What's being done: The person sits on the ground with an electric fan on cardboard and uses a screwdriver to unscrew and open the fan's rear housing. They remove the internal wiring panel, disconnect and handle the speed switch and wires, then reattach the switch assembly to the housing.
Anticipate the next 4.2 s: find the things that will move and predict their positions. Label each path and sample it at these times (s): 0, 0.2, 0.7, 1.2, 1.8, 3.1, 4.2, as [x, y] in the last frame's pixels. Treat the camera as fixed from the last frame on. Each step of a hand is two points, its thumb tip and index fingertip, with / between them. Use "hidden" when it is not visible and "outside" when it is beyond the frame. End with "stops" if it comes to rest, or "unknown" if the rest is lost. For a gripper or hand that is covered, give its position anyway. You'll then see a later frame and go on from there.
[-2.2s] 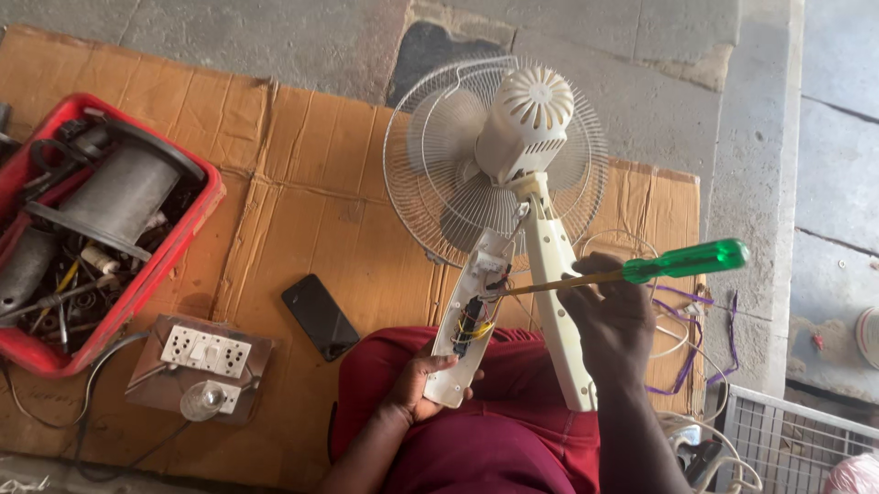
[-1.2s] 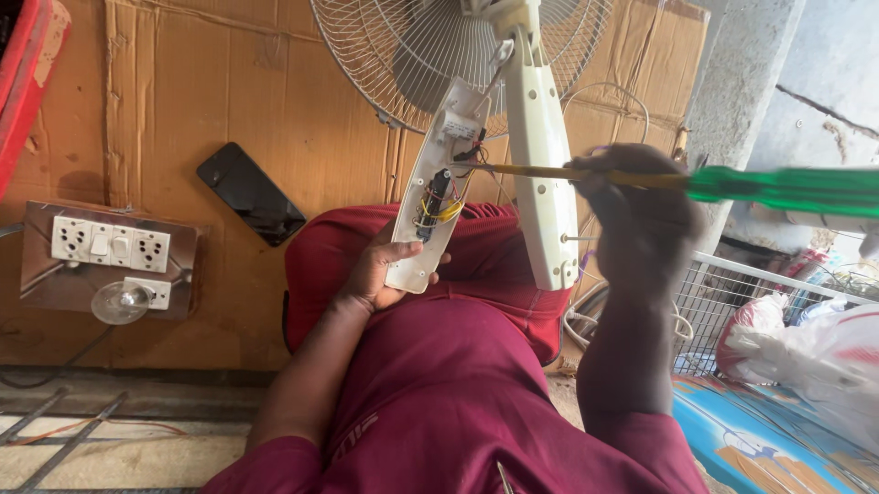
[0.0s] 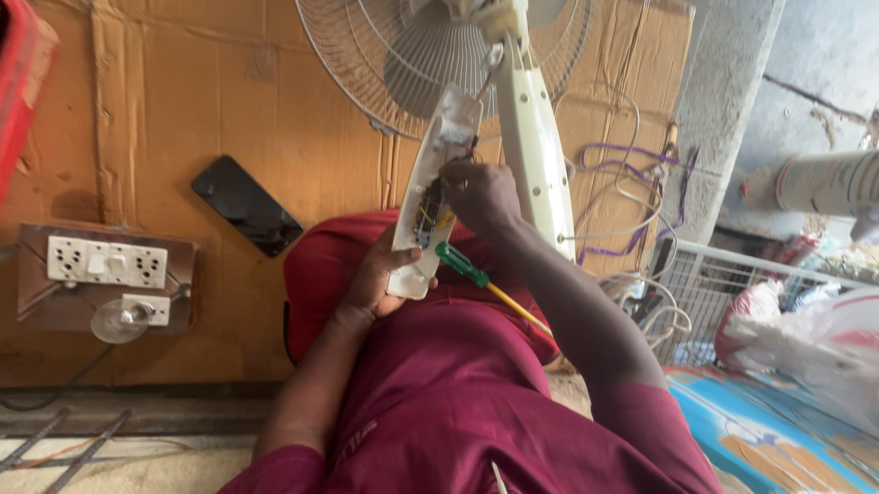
cream plastic fan housing cover: [434, 195] [435, 192] [426, 201] [450, 200] [447, 210] [445, 206] [450, 230]
push-button speed switch assembly: [430, 210] [432, 209] [414, 220] [372, 217] [355, 195] [372, 215] [393, 173]
left hand: [418, 253]/[424, 219] [418, 254]/[425, 218] [395, 262]/[410, 235] [354, 247]/[370, 228] [339, 235]/[349, 205] [327, 209]/[343, 186] [318, 211]/[319, 190]
right hand: [451, 184]/[444, 169] [457, 183]/[452, 173] [440, 232]/[439, 222] [392, 175]/[389, 153] [380, 231]/[383, 198] [384, 217]/[375, 214] [404, 200]/[400, 185]

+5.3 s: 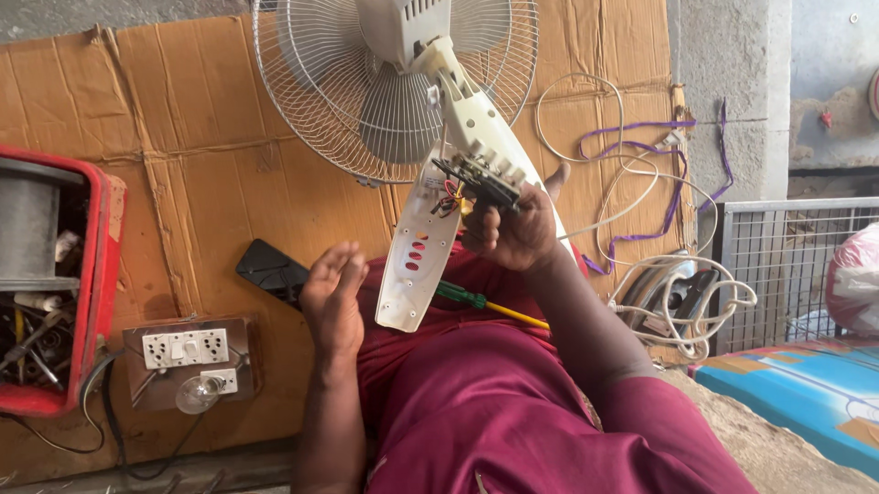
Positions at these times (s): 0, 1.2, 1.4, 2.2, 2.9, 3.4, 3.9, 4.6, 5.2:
push-button speed switch assembly: [483, 177] [436, 187] [440, 195] [439, 211] [437, 211] [436, 217] [428, 215] [413, 222] [410, 222]
left hand: [358, 260]/[348, 244] [405, 207]/[396, 195] [412, 229]/[401, 211] [417, 245]/[409, 224] [421, 245]/[411, 220] [421, 255]/[408, 232] [411, 250]/[395, 227] [388, 251]/[368, 220] [377, 226]/[366, 210]
right hand: [508, 179]/[470, 190] [489, 182]/[442, 221] [502, 180]/[474, 209] [466, 212]/[438, 187] [469, 198]/[429, 215] [453, 203]/[430, 204] [470, 184]/[420, 213] [452, 217]/[429, 207] [448, 215]/[430, 199]

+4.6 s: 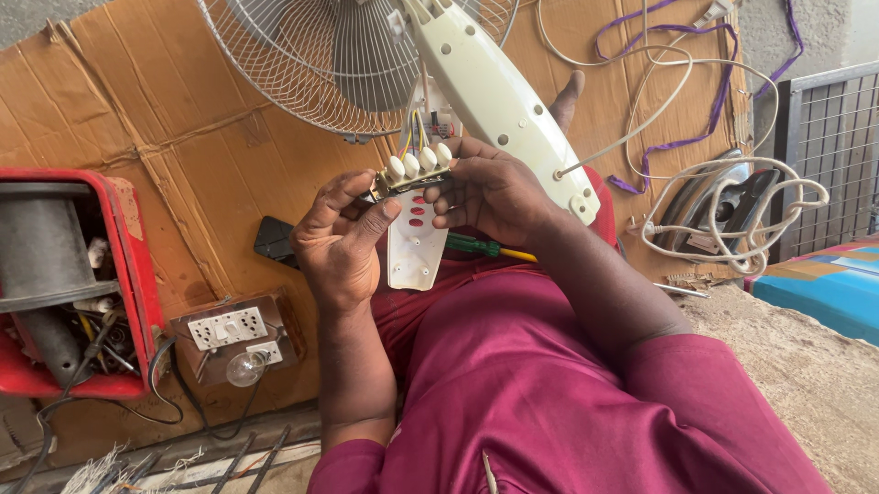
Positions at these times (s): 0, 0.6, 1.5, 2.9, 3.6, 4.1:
left hand: [392, 210]/[364, 181] [375, 185]/[361, 169] [393, 179]/[380, 172] [386, 196]/[362, 171] [400, 215]/[369, 170] [388, 196]/[386, 185]
right hand: [456, 160]/[430, 153] [451, 158]/[429, 143] [440, 158]/[434, 140] [464, 203]/[443, 145] [463, 206]/[442, 151] [477, 197]/[464, 177]

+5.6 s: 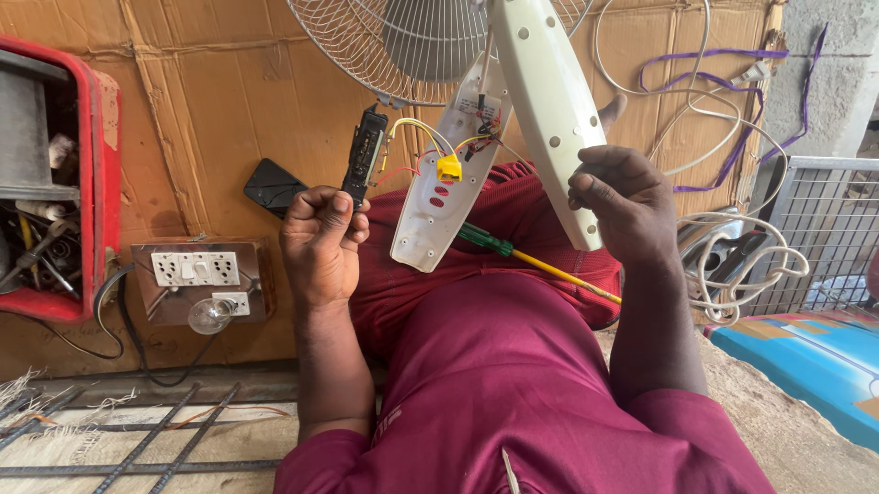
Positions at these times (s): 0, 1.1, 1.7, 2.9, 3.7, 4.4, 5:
cream plastic fan housing cover: [450, 167] [450, 167] [450, 167] [450, 167] [457, 172] [462, 184] [469, 192]
push-button speed switch assembly: [365, 156] [387, 162] [421, 171] [386, 159] [466, 137] [502, 173] [526, 160]
left hand: [340, 199]/[336, 198] [359, 202]/[367, 203] [396, 214]/[401, 209] [390, 182]/[385, 175] [402, 177]/[394, 153] [401, 203]/[404, 174] [368, 168]/[427, 173]
right hand: [584, 180]/[588, 157] [570, 190]/[571, 168] [479, 273]/[457, 198] [416, 195]/[411, 158] [463, 154]/[492, 95] [484, 210]/[505, 119] [509, 198]/[529, 104]

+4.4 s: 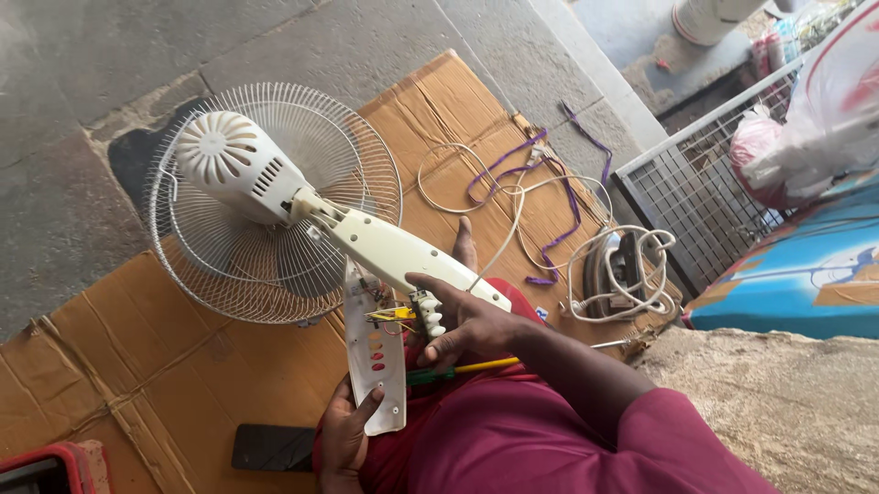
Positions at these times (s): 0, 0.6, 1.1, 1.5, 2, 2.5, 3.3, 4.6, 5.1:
cream plastic fan housing cover: [374, 349] [366, 353] [332, 388] [312, 392] [310, 388] [308, 386] [325, 354] [346, 341] [349, 343]
push-button speed switch assembly: [427, 314] [440, 293] [472, 259] [478, 257] [479, 261] [477, 264] [475, 273] [477, 273] [469, 279]
left hand: [378, 387]/[370, 361] [331, 377]/[383, 349] [326, 419]/[373, 374] [340, 428]/[378, 378] [335, 433]/[377, 381] [331, 436]/[376, 381] [430, 426]/[355, 372] [435, 394]/[359, 374] [433, 394]/[357, 373]
right hand: [429, 351]/[408, 276] [444, 329]/[419, 256] [476, 284]/[459, 223] [490, 275]/[467, 213] [491, 280]/[466, 215] [490, 284]/[465, 218] [487, 279]/[460, 229] [484, 249]/[464, 252] [472, 276]/[452, 261]

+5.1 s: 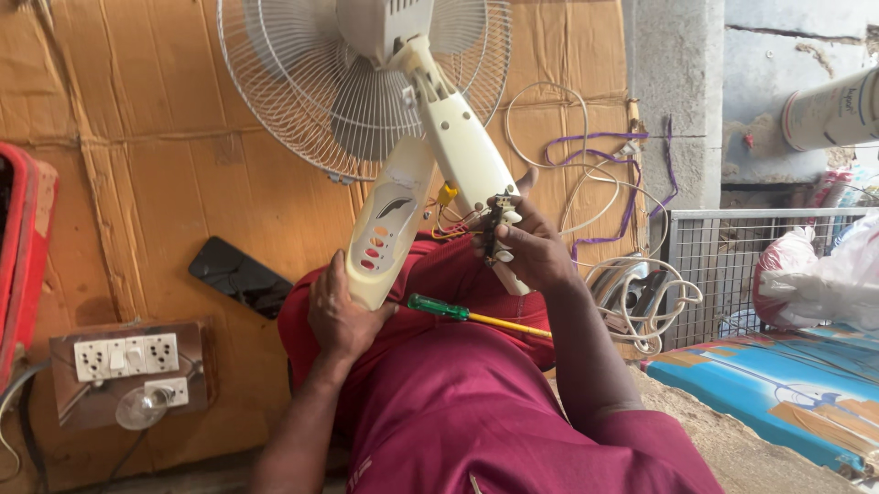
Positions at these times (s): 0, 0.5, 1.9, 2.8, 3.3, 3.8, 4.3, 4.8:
cream plastic fan housing cover: [389, 222] [371, 224] [354, 217] [358, 218] [361, 218] [364, 216] [379, 215] [414, 189]
push-button speed switch assembly: [497, 228] [477, 233] [447, 214] [451, 205] [457, 201] [458, 203] [476, 204] [502, 176]
left hand: [395, 307]/[339, 252] [382, 306]/[326, 250] [365, 301]/[306, 242] [369, 299]/[312, 242] [372, 298]/[313, 240] [375, 298]/[315, 240] [389, 295]/[336, 235] [418, 266]/[363, 211]
right hand: [505, 227]/[491, 202] [486, 211]/[468, 201] [441, 243]/[441, 189] [450, 229]/[446, 185] [458, 217]/[452, 181] [458, 230]/[455, 183] [472, 235]/[467, 186] [503, 184]/[491, 151]

